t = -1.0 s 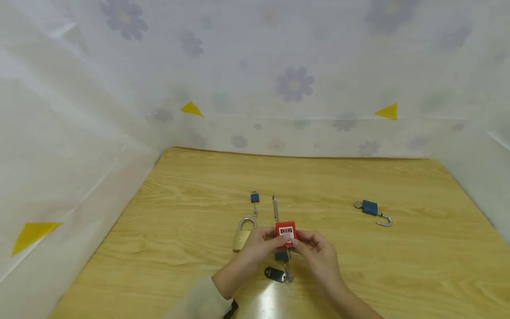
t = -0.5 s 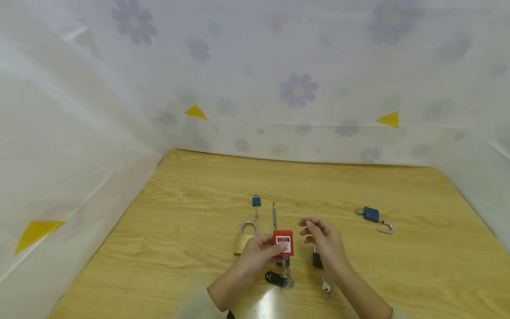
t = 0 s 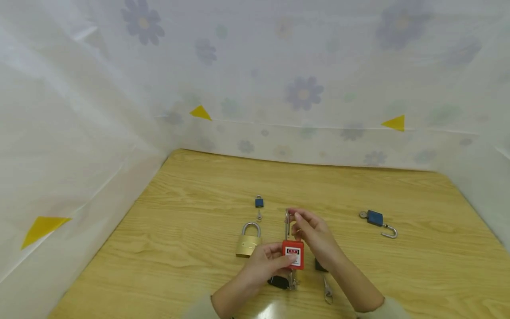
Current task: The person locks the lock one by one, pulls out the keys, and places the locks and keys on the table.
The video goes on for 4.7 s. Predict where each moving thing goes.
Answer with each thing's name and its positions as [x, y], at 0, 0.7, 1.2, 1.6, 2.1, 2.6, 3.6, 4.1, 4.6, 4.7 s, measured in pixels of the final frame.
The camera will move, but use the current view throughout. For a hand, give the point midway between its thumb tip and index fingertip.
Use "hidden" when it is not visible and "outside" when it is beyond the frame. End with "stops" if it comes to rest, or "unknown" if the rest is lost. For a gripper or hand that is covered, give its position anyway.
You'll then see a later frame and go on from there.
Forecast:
red padlock with white label: [292, 254] [288, 249] [283, 235] [284, 232] [285, 234] [285, 235] [279, 227] [265, 223] [263, 228] [263, 228]
silver key with ring for red padlock: [293, 276] [289, 270] [286, 255] [285, 253] [284, 255] [286, 256] [279, 254] [281, 249] [290, 225] [288, 225]
left hand: [299, 252] [293, 246] [289, 232] [289, 230] [290, 232] [291, 233] [284, 224] [269, 220] [266, 224] [266, 224]
right hand: [294, 212] [292, 220] [291, 239] [284, 255] [286, 257] [287, 259] [281, 259] [285, 251] [294, 225] [293, 225]

